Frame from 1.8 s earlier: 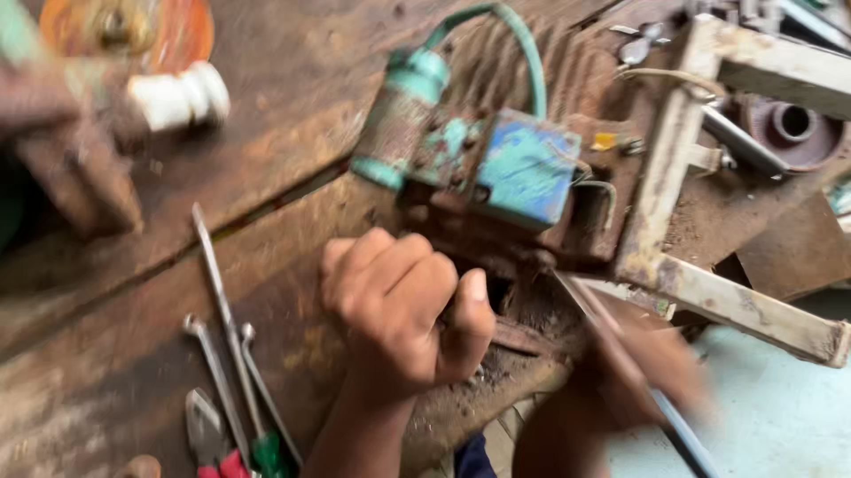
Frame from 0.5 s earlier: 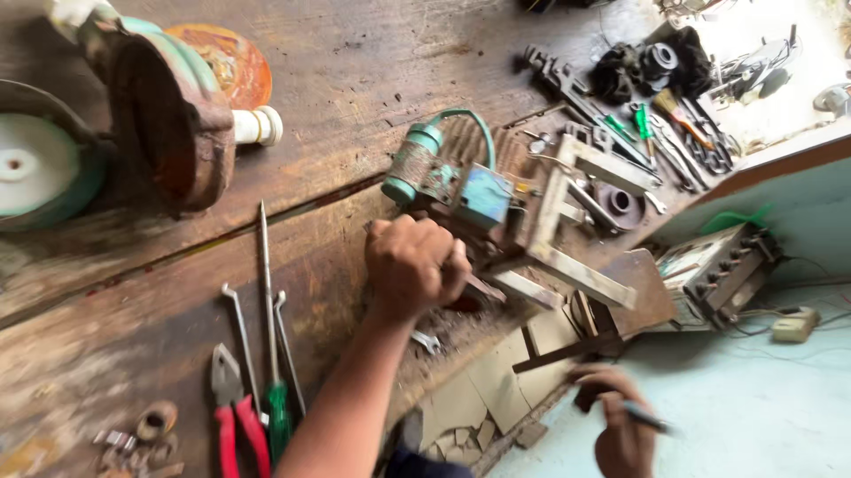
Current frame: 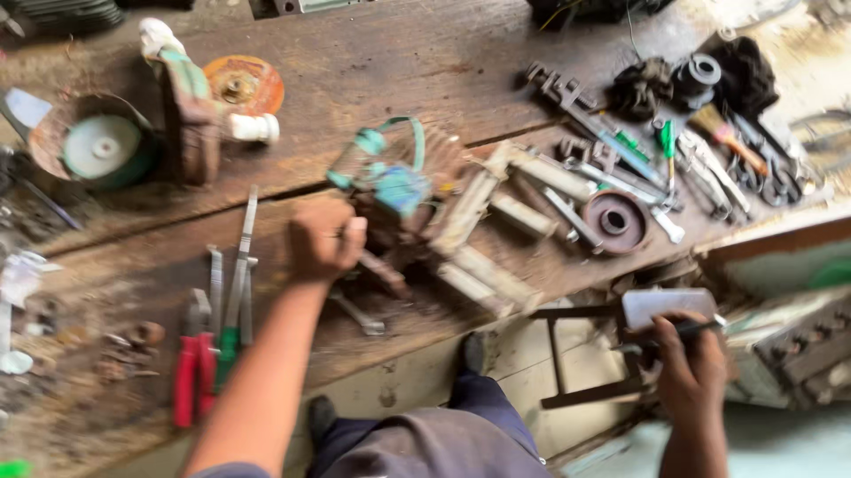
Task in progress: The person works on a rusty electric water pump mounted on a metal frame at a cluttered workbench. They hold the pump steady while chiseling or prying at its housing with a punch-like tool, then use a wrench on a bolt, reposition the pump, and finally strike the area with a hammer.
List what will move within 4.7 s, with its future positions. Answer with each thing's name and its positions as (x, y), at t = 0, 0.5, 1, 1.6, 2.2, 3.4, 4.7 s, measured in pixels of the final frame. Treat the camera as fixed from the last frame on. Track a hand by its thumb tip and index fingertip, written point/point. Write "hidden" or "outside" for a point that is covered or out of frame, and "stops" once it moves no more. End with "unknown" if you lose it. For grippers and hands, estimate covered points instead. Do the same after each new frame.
rusty electric water pump on metal frame: (419, 206) (430, 205) (430, 205) (430, 205) (430, 205) (430, 205) (438, 191)
long steel punch: (685, 328) (697, 172) hidden hidden hidden (676, 185) (676, 185)
small open-ended wrench: (356, 313) (356, 313) (356, 313) (356, 313) (356, 312) (448, 338) (388, 239)
left hand: (359, 219)/(340, 230) (351, 306)/(325, 299) (381, 339)/(360, 324) (403, 350)/(364, 324) (365, 323)/(348, 314) (427, 351)/(422, 352) (408, 233)/(447, 177)
right hand: (660, 328)/(658, 322) (683, 185)/(694, 175) (654, 185)/(664, 177) (561, 309)/(555, 297) (512, 343)/(509, 328) (478, 349)/(466, 320) (439, 250)/(438, 243)

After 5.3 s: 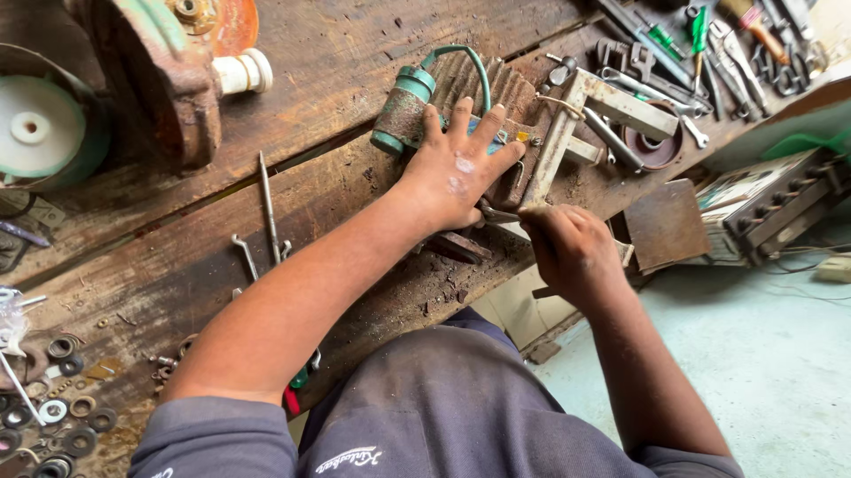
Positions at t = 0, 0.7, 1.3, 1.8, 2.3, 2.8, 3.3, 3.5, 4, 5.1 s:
small open-ended wrench: (508, 216) (508, 217) (501, 215) (511, 229) (508, 221) (484, 204) (492, 214) (501, 208) (492, 196) (467, 189)
left hand: (474, 215)/(518, 141) (473, 214)/(515, 151) (474, 202)/(516, 156) (477, 198)/(519, 156) (466, 185)/(530, 154) (479, 213)/(523, 142) (477, 216)/(515, 136) (482, 208)/(480, 176) (477, 197)/(478, 184) (462, 201)/(471, 193)
right hand: (528, 229)/(526, 217) (531, 241)/(519, 222) (522, 245)/(514, 223) (526, 259)/(525, 244) (528, 243)/(528, 232) (511, 217)/(505, 211) (516, 212)/(505, 205) (506, 205)/(508, 188) (494, 208)/(503, 164) (615, 218)/(623, 200)

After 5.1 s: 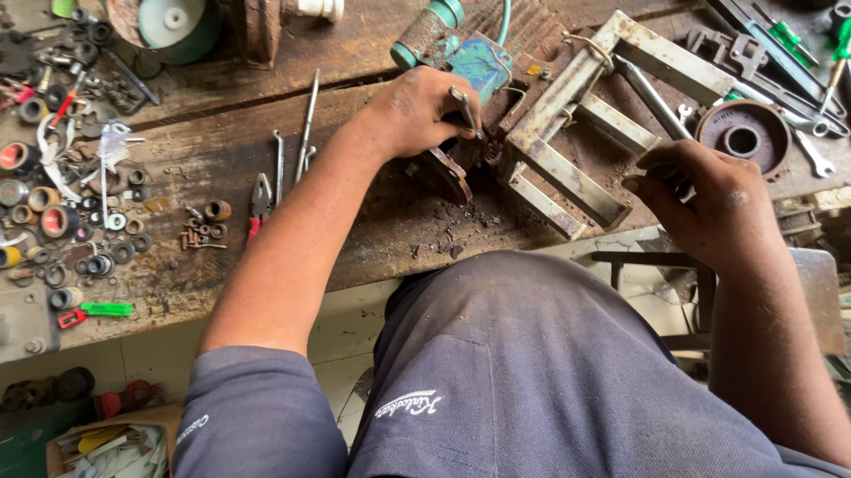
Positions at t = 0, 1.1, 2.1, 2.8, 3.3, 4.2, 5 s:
small open-ended wrench: (465, 112) (469, 117) (510, 124) (522, 139) stops
ball-peen hammer with metal handle: (649, 97) (665, 103) (734, 258) (595, 244) (544, 173) (558, 149) (575, 129)
left hand: (467, 134)/(474, 123) (473, 142)/(484, 130) (498, 147)/(498, 134) (504, 142)/(517, 149) (507, 134)/(525, 147) (507, 136)/(527, 149) (504, 144)/(519, 152)
right hand: (631, 184)/(647, 166) (655, 98)/(685, 84) (697, 301)/(734, 294) (558, 271)/(593, 246) (544, 216)/(567, 188) (552, 201)/(568, 166) (562, 173)/(588, 135)

